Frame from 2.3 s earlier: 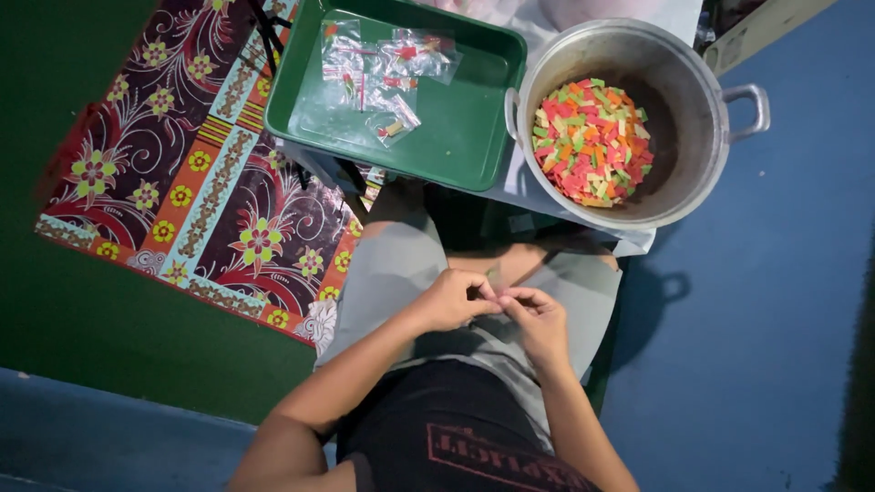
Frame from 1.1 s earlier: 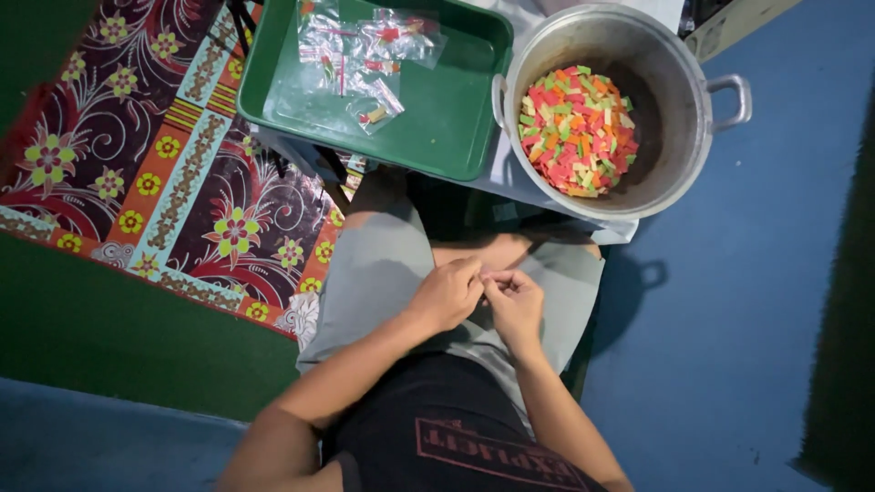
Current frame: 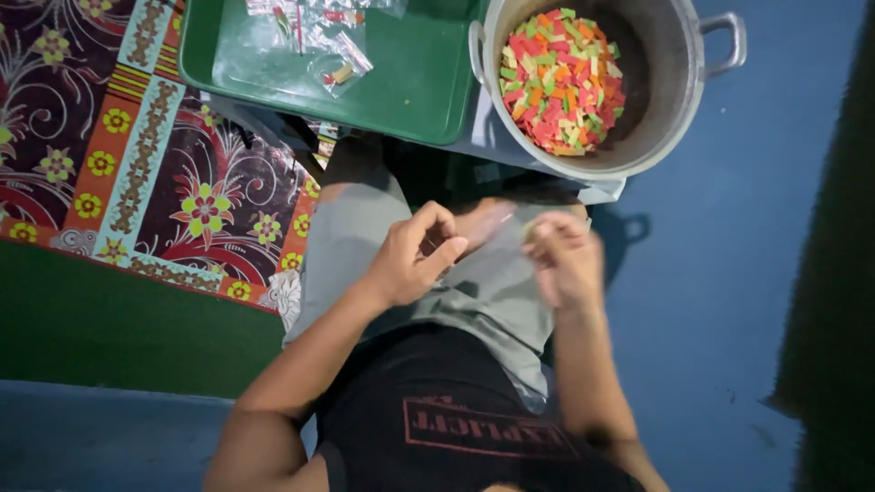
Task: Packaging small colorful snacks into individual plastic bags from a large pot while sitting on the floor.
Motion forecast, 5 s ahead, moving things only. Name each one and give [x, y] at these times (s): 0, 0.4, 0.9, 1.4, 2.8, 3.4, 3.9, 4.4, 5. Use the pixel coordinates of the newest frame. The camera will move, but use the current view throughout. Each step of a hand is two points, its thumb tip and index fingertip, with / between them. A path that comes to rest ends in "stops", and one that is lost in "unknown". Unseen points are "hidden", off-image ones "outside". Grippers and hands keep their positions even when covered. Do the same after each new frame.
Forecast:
small clear zip bag with yellow and red snacks: [503, 227] [614, 70] hidden hidden hidden hidden hidden hidden hidden
small clear zip bag with yellow and red snacks: [340, 66] [340, 66] [340, 66] [340, 66] [491, 210] [503, 244] [493, 246] [488, 236] [485, 246]
left hand: [462, 240]/[448, 243] [452, 252]/[448, 244] [436, 250]/[429, 245] [426, 247]/[424, 241] [476, 233]/[465, 223] [491, 240]/[493, 230] [477, 246]/[473, 234] [474, 240]/[475, 231] [472, 256]/[474, 249]
right hand: [545, 225]/[552, 220] [655, 58]/[660, 38] unknown

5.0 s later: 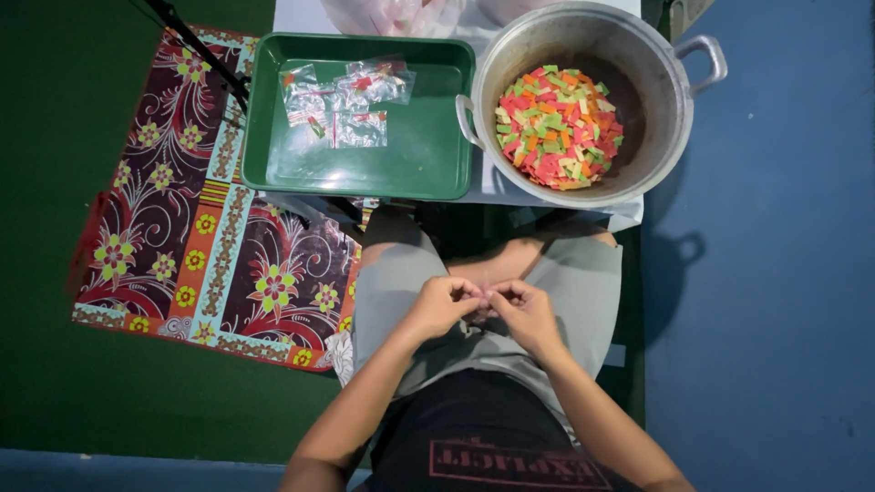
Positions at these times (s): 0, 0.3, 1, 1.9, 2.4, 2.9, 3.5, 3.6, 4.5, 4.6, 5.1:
small clear zip bag with yellow and red snacks: [487, 297] [481, 299] [482, 282] [660, 102] [614, 66] hidden hidden hidden hidden hidden hidden
small clear zip bag with orange and red snacks: [361, 128] [361, 128] [361, 128] [361, 128] [361, 128] [361, 128] [361, 128] [361, 128] [384, 170] [408, 207] [486, 308]
left hand: [478, 306]/[481, 299] [477, 304]/[477, 304] [479, 302]/[470, 308] [471, 301]/[467, 300] [461, 302]/[459, 305] [459, 301]/[455, 303] [331, 134]/[322, 132] [329, 128]/[311, 123] [375, 196]/[378, 198] [402, 241]/[403, 235] [479, 321]/[479, 314]
right hand: [486, 293]/[487, 290] [484, 297]/[490, 298] [506, 290]/[503, 259] [725, 121]/[730, 108] [661, 46]/[660, 42] outside [553, 329]/[536, 333] [542, 323]/[541, 353] [560, 286]/[563, 319] [560, 288]/[562, 313] [480, 307]/[492, 300]

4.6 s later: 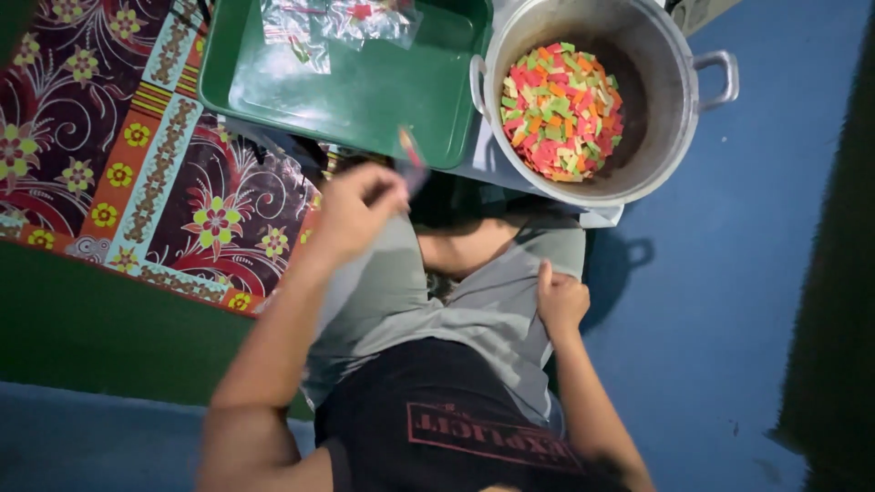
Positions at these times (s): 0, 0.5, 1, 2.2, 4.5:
small clear zip bag with orange and red snacks: [410, 160] [474, 276] [472, 276] [623, 90] hidden
small clear zip bag with red and green snacks: [361, 16] [361, 16] [361, 16] [361, 16] [383, 26]
left hand: [401, 196]/[402, 190] [468, 289]/[468, 282] [465, 264]/[451, 273] [467, 283]/[462, 279] [369, 52]/[365, 54]
right hand: [548, 264]/[545, 289] [469, 275]/[481, 269] [478, 276]/[485, 269] [658, 86]/[672, 63] [701, 377]/[716, 350]

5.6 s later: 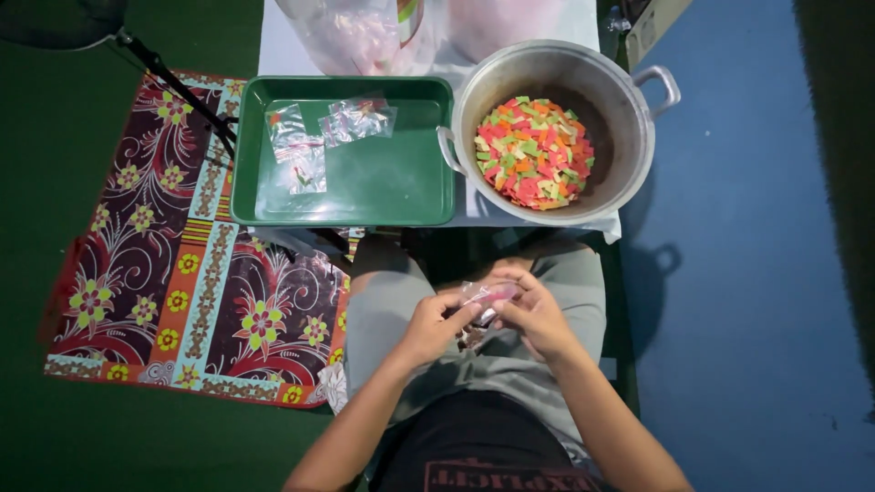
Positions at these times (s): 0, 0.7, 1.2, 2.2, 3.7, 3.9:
small clear zip bag with red and green snacks: [488, 295] [482, 303] [479, 290] [470, 319] [603, 201] [605, 135]
left hand: [479, 307]/[477, 319] [470, 307]/[470, 307] [464, 297]/[463, 280] [467, 323]/[465, 317] [433, 300]/[429, 292] [425, 306]/[416, 290]
right hand: [493, 303]/[497, 272] [498, 297]/[500, 284] [495, 296]/[511, 271] [468, 315]/[485, 304] [675, 219]/[677, 212] [658, 146]/[658, 135]

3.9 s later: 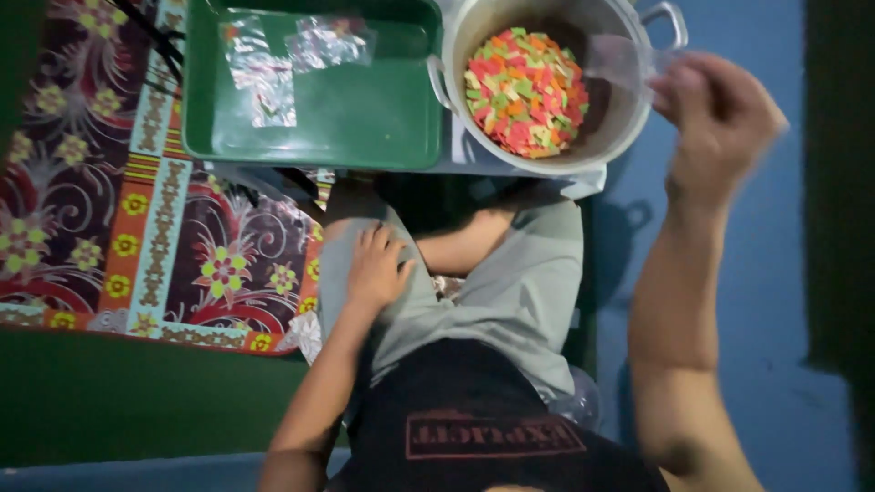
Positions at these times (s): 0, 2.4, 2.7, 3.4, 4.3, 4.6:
small clear zip bag with green and red snacks: [271, 100] hidden hidden [453, 256] [438, 255] [438, 247]

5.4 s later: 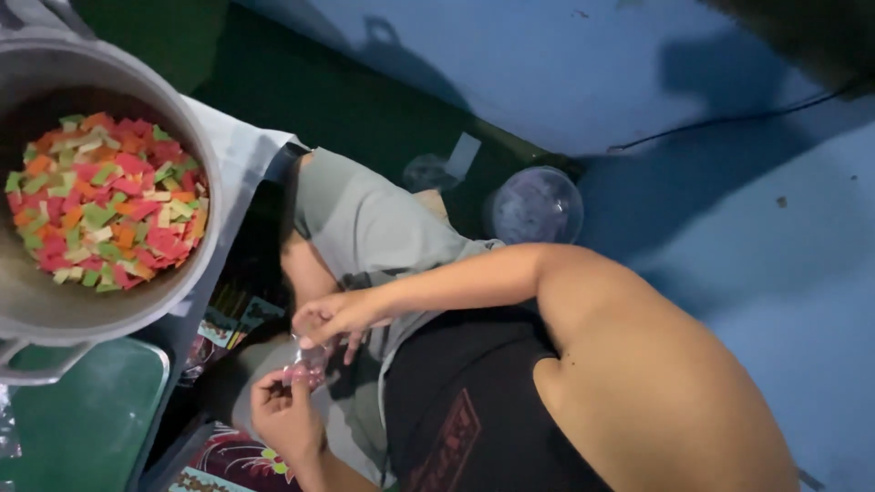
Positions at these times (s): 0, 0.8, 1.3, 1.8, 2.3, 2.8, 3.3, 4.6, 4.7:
small clear zip bag with green and red snacks: [306, 364] [244, 273] [88, 222] hidden hidden hidden hidden hidden hidden
small clear zip bag with orange snacks: outside outside outside outside outside outside [39, 424] [331, 321] [349, 301]
left hand: [298, 374]/[287, 374] [298, 368]/[280, 374] [297, 379]/[275, 383] [314, 368]/[302, 372] [312, 353]/[304, 354] [316, 357]/[311, 360] [316, 356]/[309, 358] [281, 360]/[286, 339] [306, 350]/[300, 331]
right hand: [311, 345]/[297, 330] [274, 219]/[260, 216] [84, 189]/[59, 185] unknown

